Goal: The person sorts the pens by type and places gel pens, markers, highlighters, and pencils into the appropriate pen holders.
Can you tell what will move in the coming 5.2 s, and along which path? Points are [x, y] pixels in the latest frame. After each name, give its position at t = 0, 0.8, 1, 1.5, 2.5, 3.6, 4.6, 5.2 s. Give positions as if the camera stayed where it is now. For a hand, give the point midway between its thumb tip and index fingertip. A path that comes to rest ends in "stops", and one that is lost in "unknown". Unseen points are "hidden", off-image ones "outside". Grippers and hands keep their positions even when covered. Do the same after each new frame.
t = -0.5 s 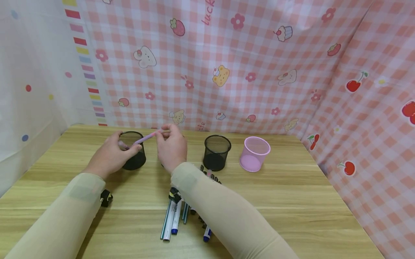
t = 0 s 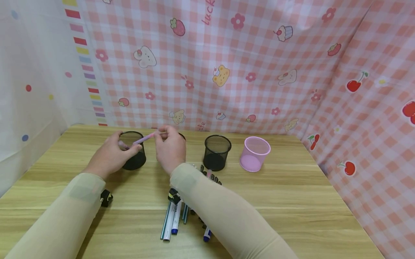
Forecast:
light purple highlighter: [148, 137] [137, 143] stops
light purple highlighter: [209, 174] [209, 174] [209, 174] [209, 174] [209, 174] [209, 174] [210, 197] [212, 197]
white marker with blue cap: [207, 234] [207, 234] [207, 234] [207, 234] [207, 234] [207, 234] [232, 221] [233, 221]
bunch of black gel pens: [205, 209] [205, 209] [205, 209] [205, 209] [205, 209] [205, 209] [221, 209] [222, 208]
right hand: [158, 131] [155, 133] [156, 133] [162, 132] [202, 162] [205, 176] [207, 185] [207, 182]

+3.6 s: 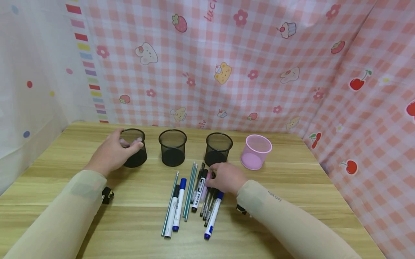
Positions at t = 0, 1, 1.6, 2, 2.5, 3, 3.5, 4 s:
light purple highlighter: [206, 187] [212, 195] [213, 195] [213, 191] [208, 183] [204, 176] [196, 165] [185, 151]
white marker with blue cap: [215, 214] [234, 219] stops
bunch of black gel pens: [209, 201] [223, 207] stops
right hand: [206, 174] [208, 183] [208, 180] [208, 175] [206, 167] [203, 161] [198, 151] [192, 136]

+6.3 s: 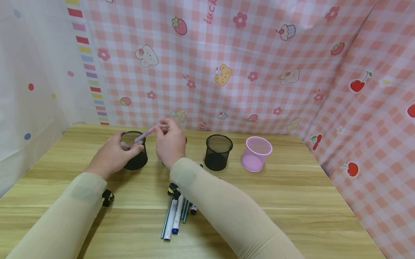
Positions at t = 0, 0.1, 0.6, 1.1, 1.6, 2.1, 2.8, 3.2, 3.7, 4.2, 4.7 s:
light purple highlighter: [148, 132] [148, 133] [144, 137] [142, 140] [138, 141] stops
left hand: [137, 137] [137, 137] [136, 137] [137, 137] [137, 137] [137, 136] [135, 132] [145, 126] [176, 135] [181, 136] [176, 136]
right hand: [158, 124] [157, 125] [155, 127] [152, 129] [153, 131] [164, 128] [202, 133] [213, 142] [220, 154] [222, 162] [222, 168]

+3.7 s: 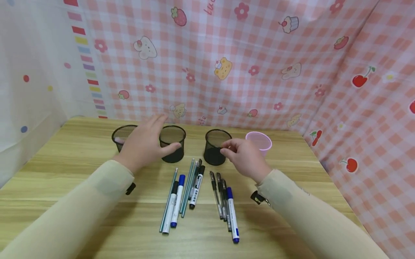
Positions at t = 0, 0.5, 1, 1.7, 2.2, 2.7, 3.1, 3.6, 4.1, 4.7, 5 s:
white marker with blue cap: [232, 214] [232, 214] [232, 214] [232, 214] [233, 215] [233, 214] [235, 208] [231, 191] [218, 164] [204, 138] [200, 131]
right hand: [219, 150] [221, 157] [222, 164] [226, 184] [226, 195] [225, 194] [226, 190] [225, 171] [221, 146] [216, 127] [212, 124]

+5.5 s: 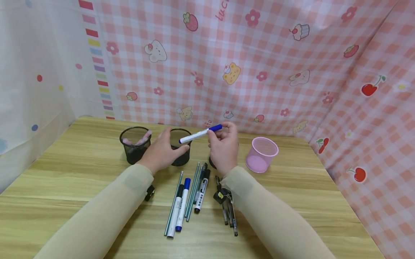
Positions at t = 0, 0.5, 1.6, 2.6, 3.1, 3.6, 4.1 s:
white marker with blue cap: [200, 134] [194, 136] [189, 140] [184, 140] stops
right hand: [212, 127] [206, 130] [201, 133] [207, 134] [215, 140] [210, 157] [206, 171]

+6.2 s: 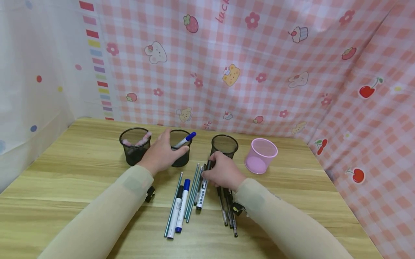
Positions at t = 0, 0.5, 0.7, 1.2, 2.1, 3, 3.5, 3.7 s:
white marker with black cap: [204, 186] [203, 165] [202, 161] [205, 147] [204, 136] [200, 137] [197, 139] [195, 139]
right hand: [205, 166] [207, 148] [208, 144] [214, 135] [217, 130] [213, 133] [209, 134] [208, 135]

